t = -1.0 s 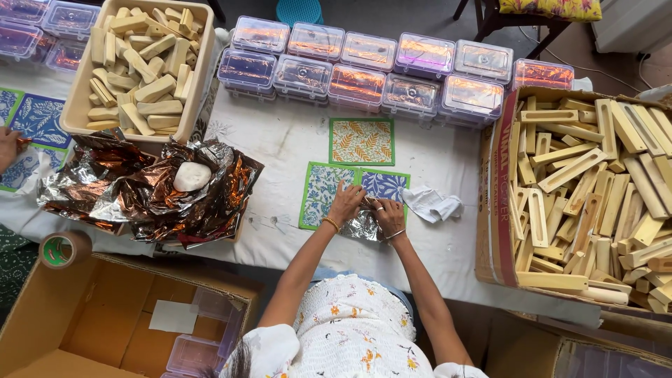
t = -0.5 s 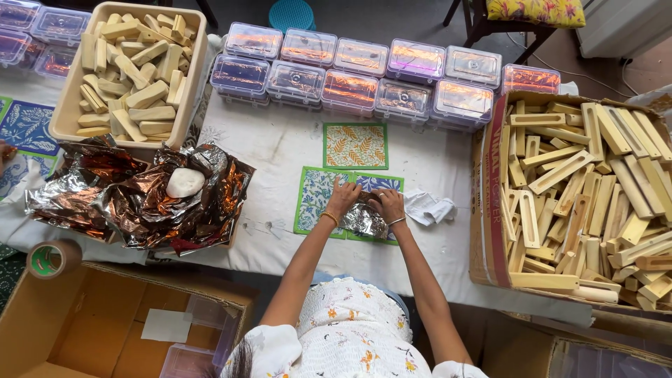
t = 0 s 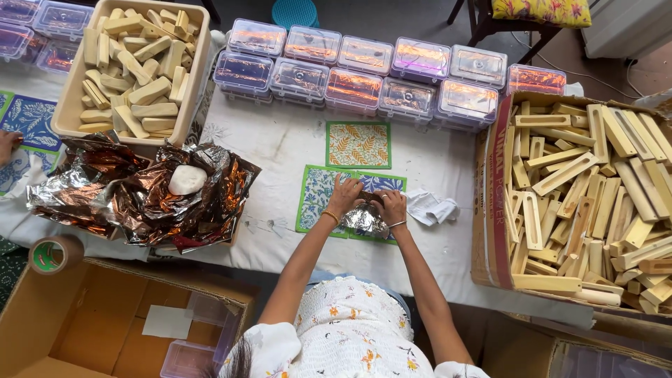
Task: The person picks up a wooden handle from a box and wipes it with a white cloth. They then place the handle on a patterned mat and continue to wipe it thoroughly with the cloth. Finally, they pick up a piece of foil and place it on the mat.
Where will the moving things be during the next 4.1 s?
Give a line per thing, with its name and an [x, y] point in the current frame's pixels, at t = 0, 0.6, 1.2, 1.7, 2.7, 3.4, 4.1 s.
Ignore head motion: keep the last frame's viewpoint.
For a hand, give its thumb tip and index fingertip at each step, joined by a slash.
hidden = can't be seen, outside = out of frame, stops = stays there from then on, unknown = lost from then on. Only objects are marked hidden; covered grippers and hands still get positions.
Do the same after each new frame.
copper and silver foil wrapping a handle: [364, 213] [363, 214] [365, 205] [359, 204] [361, 205] [359, 208] [385, 180]
left hand: [364, 202]/[362, 186] [358, 208]/[363, 186] [353, 203]/[358, 189] [342, 205]/[339, 186] [352, 205]/[360, 193] [342, 214]/[347, 192] [343, 223]/[335, 195]
right hand: [371, 200]/[375, 191] [370, 214]/[373, 205] [368, 200]/[375, 190] [367, 204]/[373, 188] [364, 210]/[368, 195] [364, 216]/[371, 197] [382, 193]/[395, 180]

